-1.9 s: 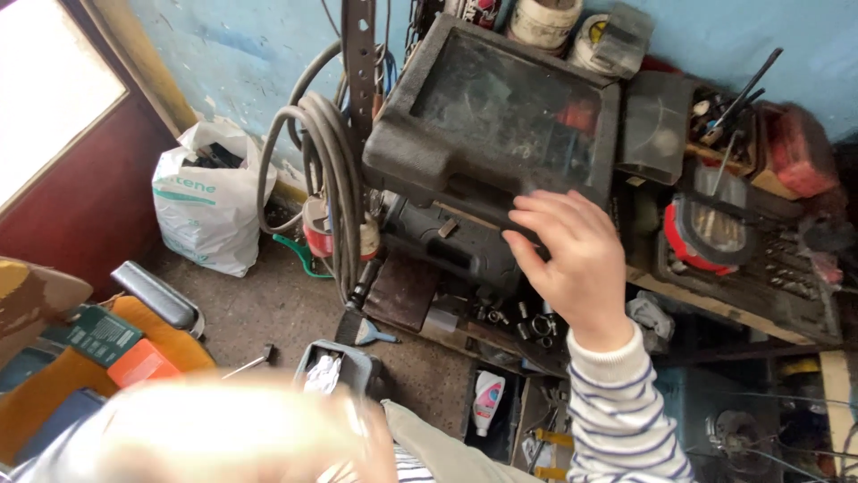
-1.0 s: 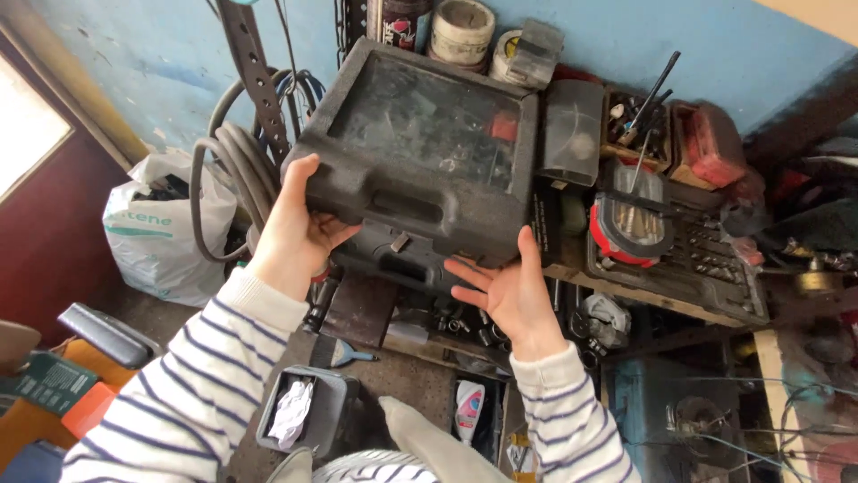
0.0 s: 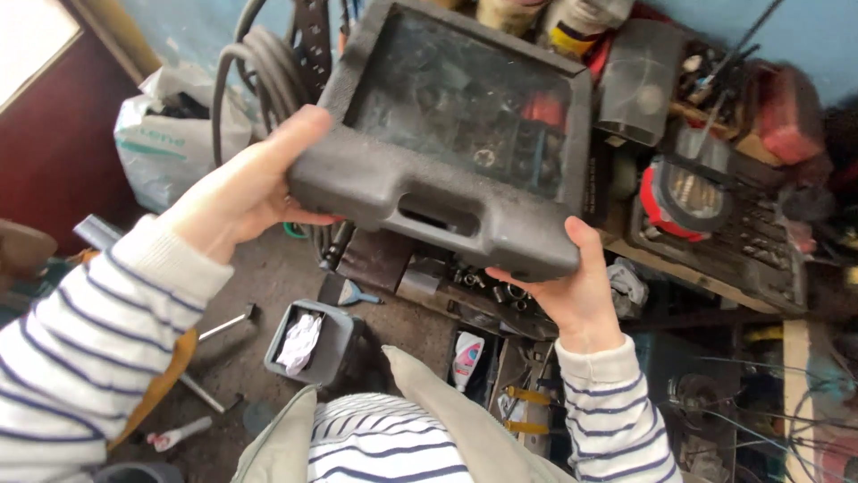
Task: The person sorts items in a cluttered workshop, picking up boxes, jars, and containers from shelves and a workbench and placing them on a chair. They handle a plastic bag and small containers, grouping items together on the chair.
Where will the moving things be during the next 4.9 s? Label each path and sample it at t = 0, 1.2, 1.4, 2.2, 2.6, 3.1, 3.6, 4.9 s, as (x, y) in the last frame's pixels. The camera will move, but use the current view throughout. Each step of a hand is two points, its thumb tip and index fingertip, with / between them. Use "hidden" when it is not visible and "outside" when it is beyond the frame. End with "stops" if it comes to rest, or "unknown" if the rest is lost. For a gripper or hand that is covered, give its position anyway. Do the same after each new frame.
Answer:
grey tool case with clear lid: (449, 131) (385, 258) (315, 323) outside outside outside outside (31, 373)
left hand: (320, 101)/(346, 150) (312, 269)/(308, 265) (251, 336)/(263, 312) outside outside outside/(14, 471) outside (90, 415)/(93, 396)
right hand: (575, 215)/(529, 212) (524, 325)/(496, 309) (486, 386)/(463, 365) (247, 398)/(247, 397) (148, 392)/(178, 372) (74, 358)/(118, 348) (65, 341)/(118, 338) (177, 417)/(179, 414)

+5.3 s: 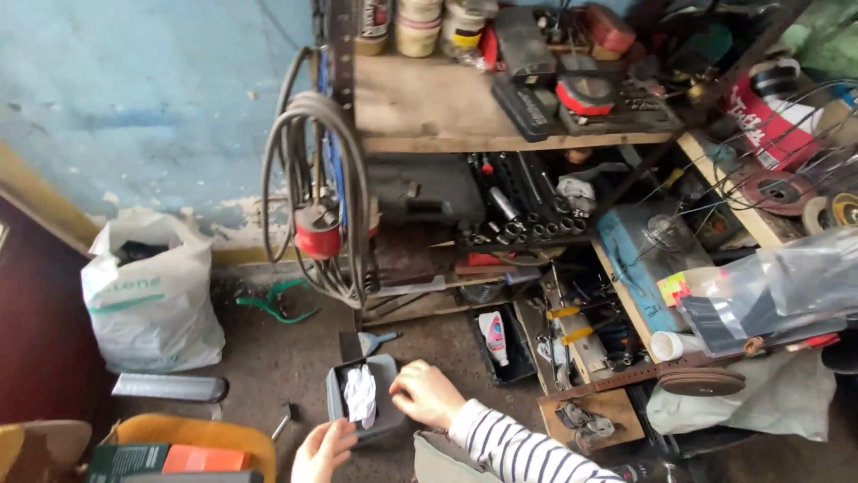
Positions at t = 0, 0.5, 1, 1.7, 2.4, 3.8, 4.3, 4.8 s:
Nescafe jar of rubber rings: (373, 16) (373, 16) (373, 16) (365, 5) (463, 153) (432, 268) stops
black rubber seal ring: hidden hidden hidden hidden hidden (454, 208) (441, 223) (438, 241)
left hand: (337, 424)/(347, 422) (393, 330)/(402, 333) (401, 296)/(407, 297) (365, 337)/(365, 334) (467, 222)/(406, 172) (466, 280)/(406, 249) stops
right hand: (395, 396)/(394, 394) (463, 231)/(460, 225) (416, 49)/(422, 14) outside (466, 180)/(490, 91) (463, 194)/(457, 201) (452, 229)/(452, 225) (446, 257)/(445, 249)

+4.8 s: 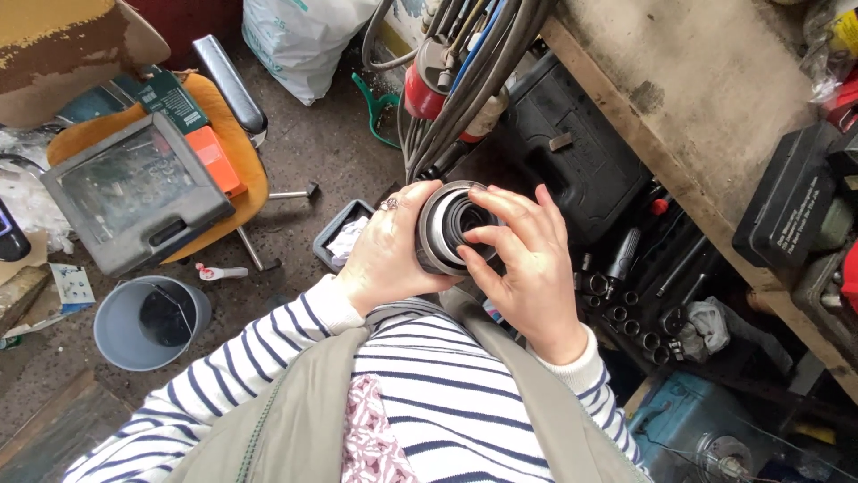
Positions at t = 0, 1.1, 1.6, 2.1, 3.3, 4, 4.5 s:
Nescafe jar of rubber rings: (456, 228) (402, 226) (362, 238) (227, 279) (10, 149) (12, 105) (71, 111)
small gold jar with brown lid: hidden outside outside hidden (142, 150) (95, 92) hidden
left hand: (459, 281)/(440, 185) (423, 271)/(373, 181) (386, 280)/(333, 196) (231, 344)/(182, 236) (47, 164)/outside (43, 118)/outside (85, 133)/(25, 106)
right hand: (458, 248)/(468, 239) outside outside unknown

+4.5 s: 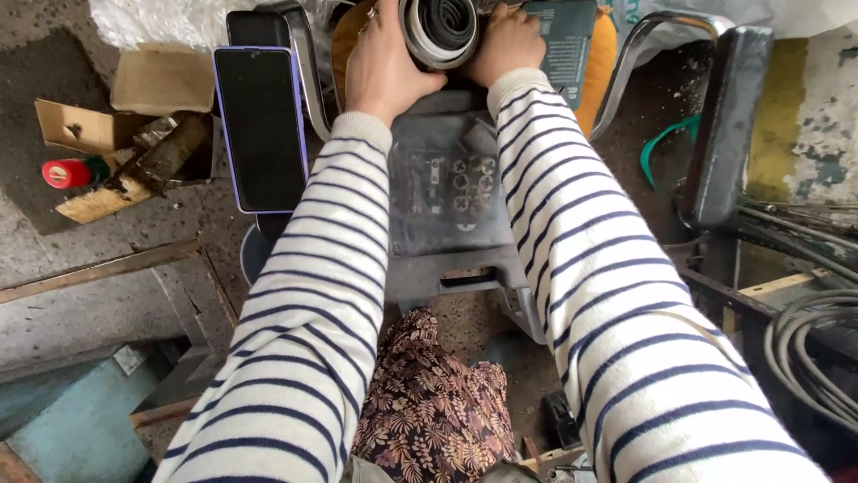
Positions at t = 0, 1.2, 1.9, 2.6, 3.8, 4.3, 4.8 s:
Nescafe jar of rubber rings: (441, 27) (431, 71) stops
left hand: (439, 79)/outside outside/(592, 447) outside outside outside outside outside
right hand: (459, 60)/(500, 11) outside outside unknown

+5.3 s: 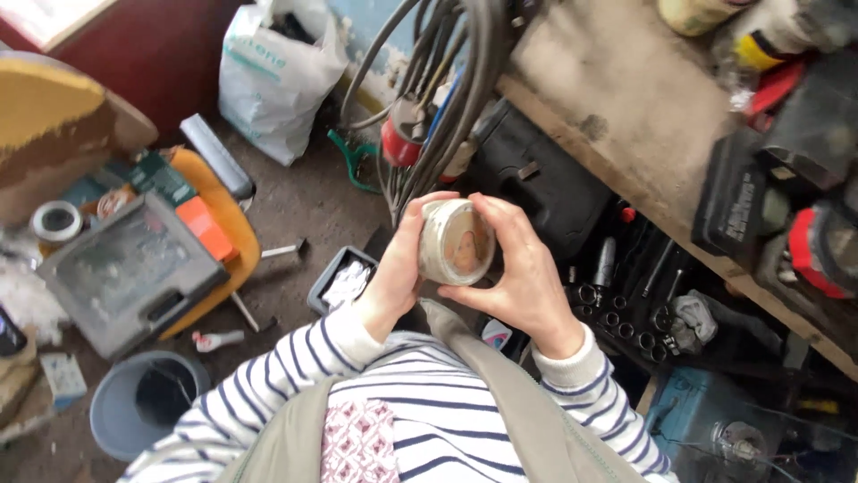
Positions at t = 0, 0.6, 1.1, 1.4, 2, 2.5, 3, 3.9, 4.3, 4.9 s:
white tub of O-rings: (450, 243) (451, 214) (322, 248) (294, 258) (255, 274) (112, 303) (71, 273) (65, 263) stops
white lid with baby picture: (463, 241) (443, 210) (319, 245) (292, 255) (257, 271) (118, 297) (72, 270) (63, 261) stops
pale yellow tub: (694, 13) (694, 13) outside outside (663, 20) (375, 229) (148, 242) (127, 239) stops
pink round lid: outside outside outside outside outside (372, 209) (116, 237) (147, 194) (106, 222) (111, 230)
left hand: (418, 204)/(456, 192) (434, 222)/(419, 192) (306, 264)/(301, 252) (278, 277)/(269, 265) (238, 292)/(243, 280) (94, 301)/(89, 316) (53, 276)/(52, 295) (26, 296)/(36, 313) (44, 329)/(54, 341) (73, 345)/(82, 350)
right hand: (435, 294)/(472, 196) (509, 222)/(528, 111) outside outside (656, 44)/outside (346, 268)/(361, 192) (114, 266)/(98, 221) (100, 205)/(138, 193) (79, 252)/(95, 210) (86, 271)/(96, 211)

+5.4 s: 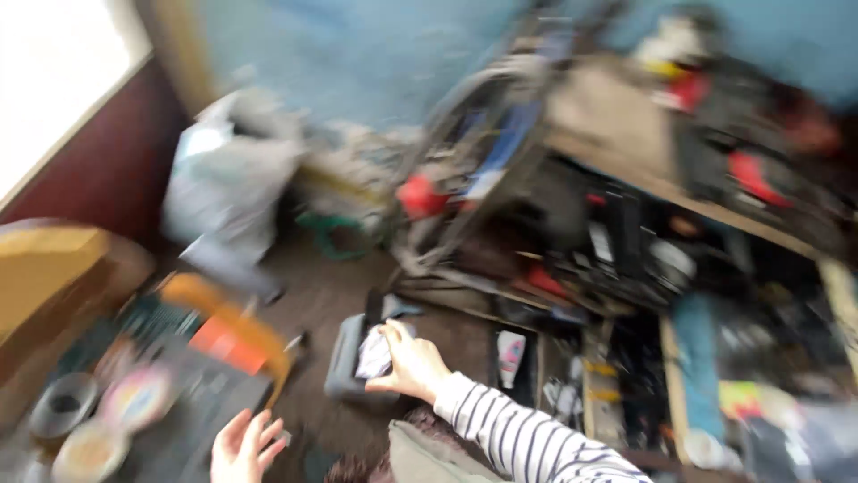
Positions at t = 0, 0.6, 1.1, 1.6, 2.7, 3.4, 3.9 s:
translucent grey plastic box: (737, 97) (737, 97) (737, 97) (737, 100) (701, 210) (553, 269) (422, 346)
left hand: (258, 421)/(248, 415) (474, 337)/(469, 328) (509, 291)/(500, 287) (529, 292)/(519, 286) (706, 228)/(665, 215) (556, 287)/(539, 275) (432, 364)/(414, 356)
right hand: (365, 391)/(382, 328) (650, 247)/(658, 235) (767, 168)/(778, 164) (690, 124)/(766, 92) (699, 270)/(768, 222) (693, 183)/(732, 177) unknown

